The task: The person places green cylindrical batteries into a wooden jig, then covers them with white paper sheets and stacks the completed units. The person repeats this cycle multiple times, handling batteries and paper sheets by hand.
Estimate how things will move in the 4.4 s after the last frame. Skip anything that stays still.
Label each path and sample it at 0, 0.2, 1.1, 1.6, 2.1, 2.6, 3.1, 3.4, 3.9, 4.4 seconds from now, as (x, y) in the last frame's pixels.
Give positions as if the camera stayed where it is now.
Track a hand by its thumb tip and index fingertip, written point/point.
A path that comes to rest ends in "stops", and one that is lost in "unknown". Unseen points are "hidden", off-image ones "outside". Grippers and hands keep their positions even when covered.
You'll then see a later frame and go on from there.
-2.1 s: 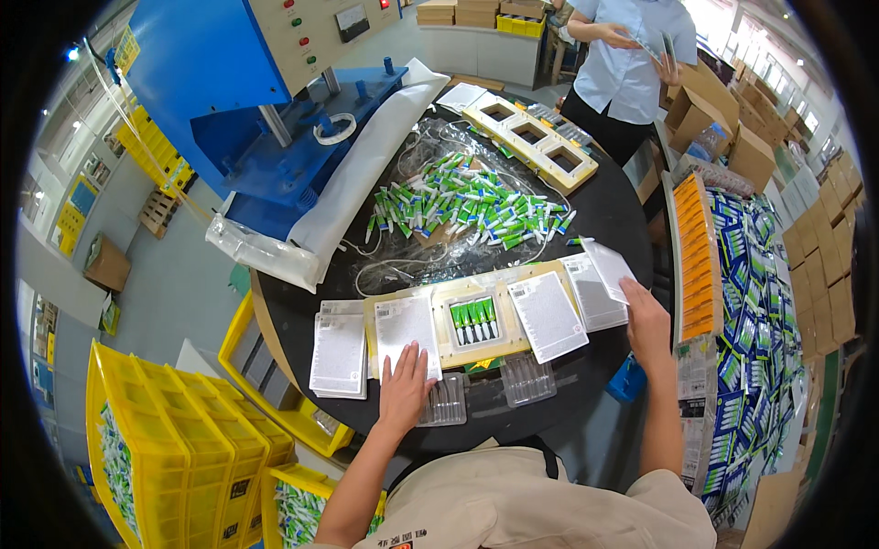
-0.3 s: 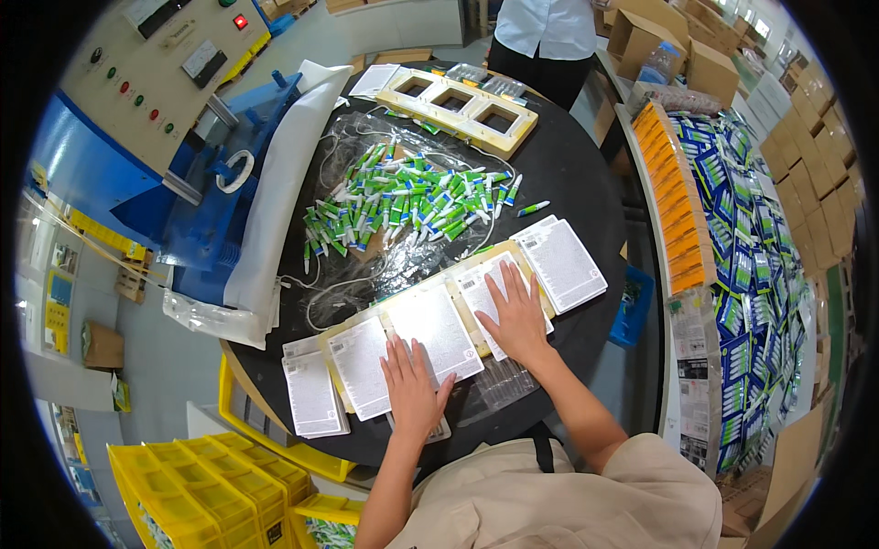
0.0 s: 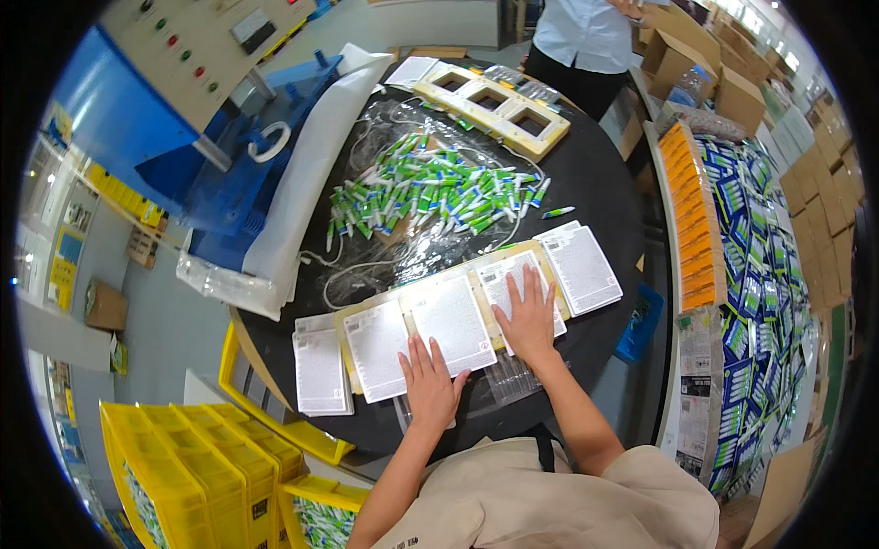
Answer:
white-backed card: (379, 350) (379, 349) (536, 124) stops
white-backed card: (452, 325) (494, 100) stops
white-backed card: (519, 298) (525, 296) (455, 83) stops
round black turntable: (433, 250) (433, 250) (433, 250) (429, 237) (434, 229) (422, 236) (437, 232) (433, 232) (428, 239) (428, 239)
clear blister tray: hidden hidden hidden hidden (608, 183) (608, 183) (511, 383) (502, 387) (500, 387) (479, 335)
left hand: (466, 371)/(429, 340) (445, 381)/(409, 347) (346, 389)/(328, 368) (327, 455)/(342, 444) (364, 448)/(389, 437) (289, 399)/(304, 384) (251, 359)/(269, 348) (270, 384)/(281, 375) (454, 432)/(451, 423) (442, 433)/(443, 430)
right hand: (495, 308)/(512, 275) (473, 321)/(484, 282) (591, 253)/(602, 233) (625, 301)/(620, 305) (537, 400)/(526, 396) (573, 361)/(569, 355) (522, 409)/(523, 385) (523, 411)/(522, 404) (517, 403)/(521, 399) (498, 378)/(494, 370)

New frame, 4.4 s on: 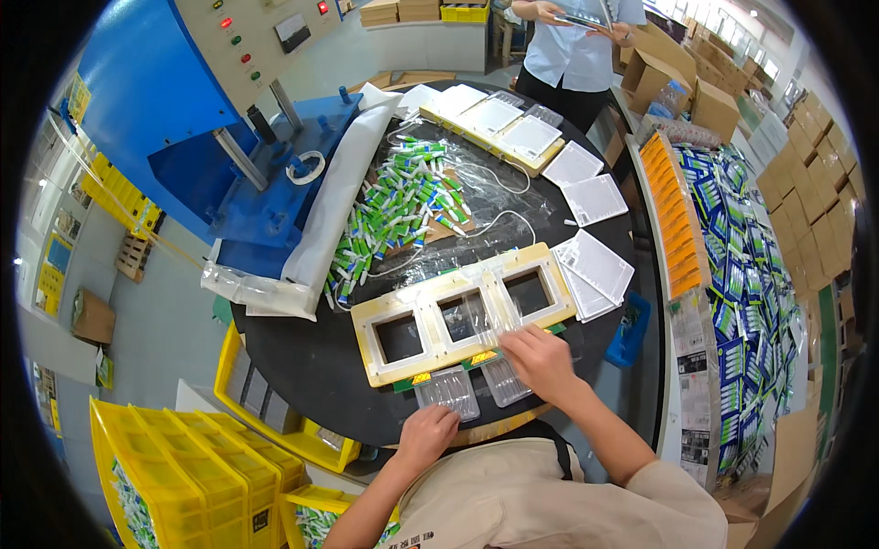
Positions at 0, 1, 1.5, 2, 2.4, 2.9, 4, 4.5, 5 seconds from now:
clear blister tray: (492, 316) (463, 315) (464, 314) (466, 312) (461, 314) stops
clear blister tray: (446, 395) (395, 335) stops
clear blister tray: (507, 380) (507, 380) (507, 380) (505, 375) (505, 374) (528, 291) stops
green glue tube: hidden hidden hidden hidden hidden hidden hidden (334, 283) (342, 325)
green glue tube: hidden hidden hidden hidden hidden hidden hidden (393, 259) (402, 304)
left hand: (455, 424)/(456, 420) (410, 359)/(404, 353) (459, 351)/(453, 327) (464, 340)/(454, 316) (482, 365)/(473, 328) (449, 331)/(449, 303) (420, 367)/(400, 339) (360, 299)/(353, 295) (350, 331)/(351, 322)
right hand: (509, 360)/(506, 351) (474, 334)/(470, 320) (500, 318)/(500, 301) (521, 405)/(524, 393) (520, 398)/(522, 393) (546, 316)/(545, 312) (458, 342)/(441, 308) (406, 286)/(398, 276) (410, 308)/(405, 298)

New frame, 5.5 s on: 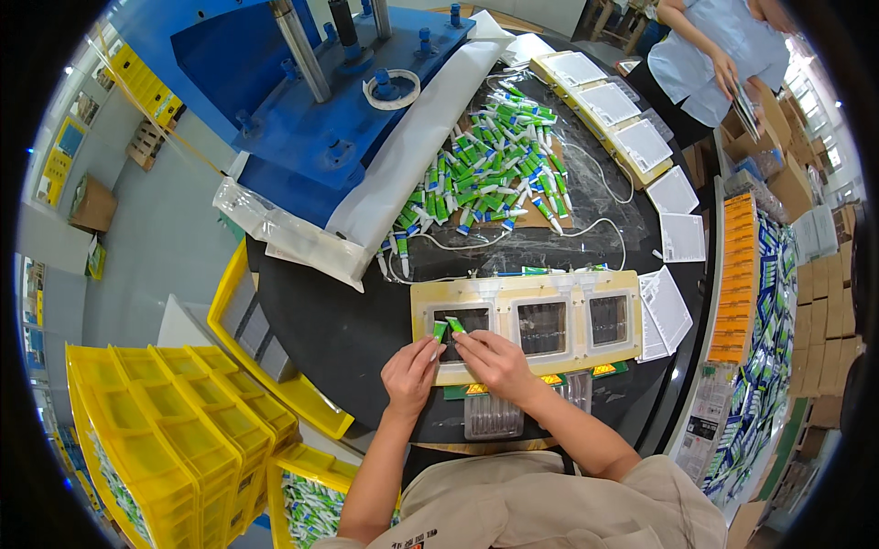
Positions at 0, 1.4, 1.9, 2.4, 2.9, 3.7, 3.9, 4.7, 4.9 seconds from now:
green glue tube: (402, 251) (411, 262) (464, 351) (440, 352) (464, 350) (464, 331) stops
green glue tube: hidden (480, 230) (514, 339) (483, 328) (489, 334) (473, 329) stops
green glue tube: hidden hidden (511, 252) (511, 252) (511, 252) (511, 252) (512, 252) (484, 334) (481, 330)
left hand: (441, 351)/(435, 341) (415, 270)/(404, 263) (452, 347)/(451, 332) (440, 355)/(430, 334) (457, 363)/(453, 346) (464, 366)/(462, 341) (475, 368)/(469, 340) stops
right hand: (470, 358)/(461, 344) (476, 243)/(486, 239) (512, 339)/(509, 324) (484, 347)/(482, 331) (491, 349)/(490, 335) (473, 357)/(478, 331) (500, 287)/(503, 276) (494, 352)/(488, 336) (481, 351)/(483, 333)

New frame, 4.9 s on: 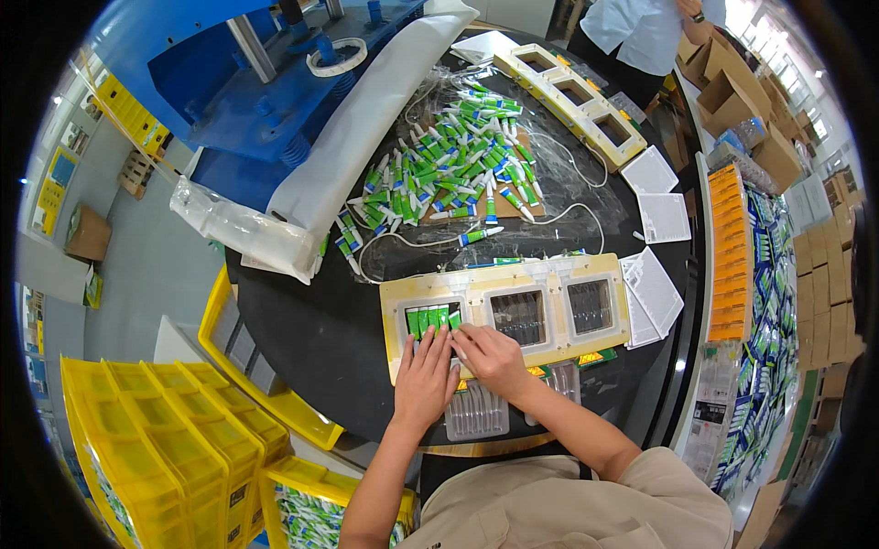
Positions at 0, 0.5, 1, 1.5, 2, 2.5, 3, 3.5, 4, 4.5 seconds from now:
green glue tube: (479, 235) (474, 236) (500, 318) stops
green glue tube: hidden hidden (397, 202) (487, 328) (510, 313) stops
green glue tube: hidden (492, 201) (492, 201) (486, 196) (525, 314) stops
green glue tube: hidden hidden hidden hidden (518, 203) (518, 203) (543, 298) (528, 307) stops
green glue tube: hidden hidden hidden hidden hidden hidden (452, 222) (539, 312) (534, 301) (539, 312)
left hand: (455, 367)/(447, 336) (432, 297)/(421, 271) (407, 206)/(400, 205) (475, 339)/(471, 327) (515, 340)/(507, 326) (496, 320)/(492, 291) (454, 233)/(449, 223) (524, 342)/(538, 322) (548, 348)/(538, 317) (450, 200)/(453, 193)
right hand: (459, 348)/(458, 329) (488, 243)/(485, 228) (503, 357)/(502, 334) (480, 204)/(492, 200) (528, 337)/(528, 320) (526, 245)/(535, 237) (548, 307)/(550, 296) (543, 336)/(548, 319) (570, 270)/(570, 260) (526, 211)/(532, 209)

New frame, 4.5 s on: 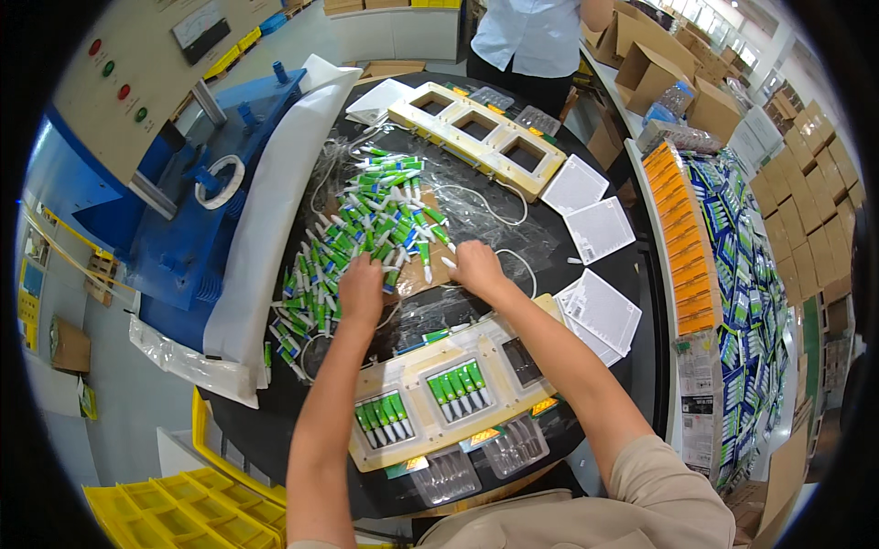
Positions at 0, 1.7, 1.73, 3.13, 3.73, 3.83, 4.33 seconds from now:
green glue tube: (450, 261) (516, 356) stops
green glue tube: (368, 257) (484, 372) (486, 374) (523, 350) stops
green glue tube: hidden (552, 344) (552, 346) (540, 346) (530, 345) (529, 343) (534, 351)
left hand: (373, 280)/(374, 272) (502, 365)/(494, 355) (500, 369)/(492, 359) (516, 371)/(521, 359) (532, 392)/(525, 359) stops
right hand: (452, 268)/(459, 263) (556, 355)/(555, 345) (552, 358)/(550, 348) (539, 371)/(535, 356) (545, 363)/(550, 351) stops

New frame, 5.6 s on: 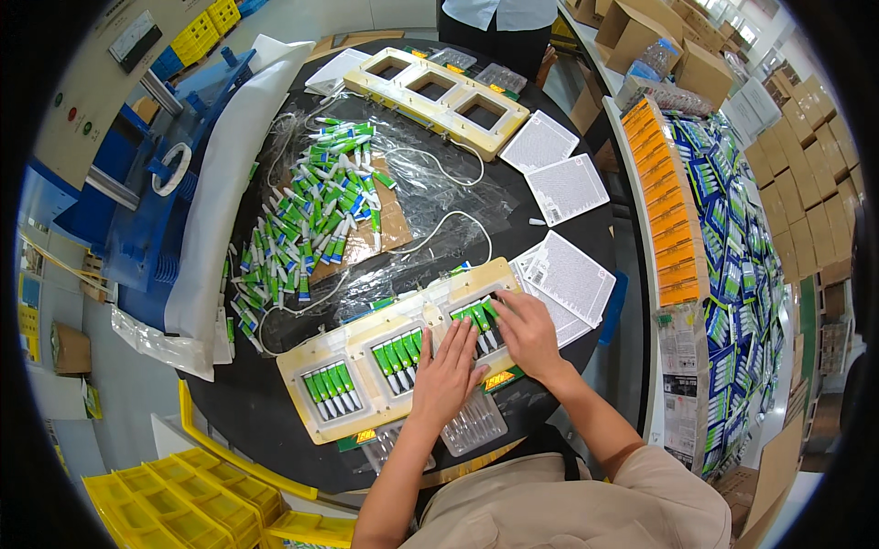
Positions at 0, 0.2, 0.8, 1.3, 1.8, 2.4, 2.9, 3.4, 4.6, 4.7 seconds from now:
green glue tube: hidden hidden (458, 226) (488, 302) (492, 309) hidden hidden hidden hidden hidden
stack of blue Super Glue cards: hidden hidden hidden hidden hidden hidden outside outside hidden (746, 516)
left hand: (484, 367)/(472, 330) (470, 376)/(456, 340) (462, 386)/(459, 363) (493, 362)/(487, 324) (412, 437)/(405, 417) (477, 451)/(481, 436) unknown
right hand: (497, 326)/(493, 307) (495, 316)/(493, 303) (454, 238)/(455, 226) (497, 327)/(496, 311) (589, 304)/(570, 283) (561, 414)/(564, 406) outside outside unknown

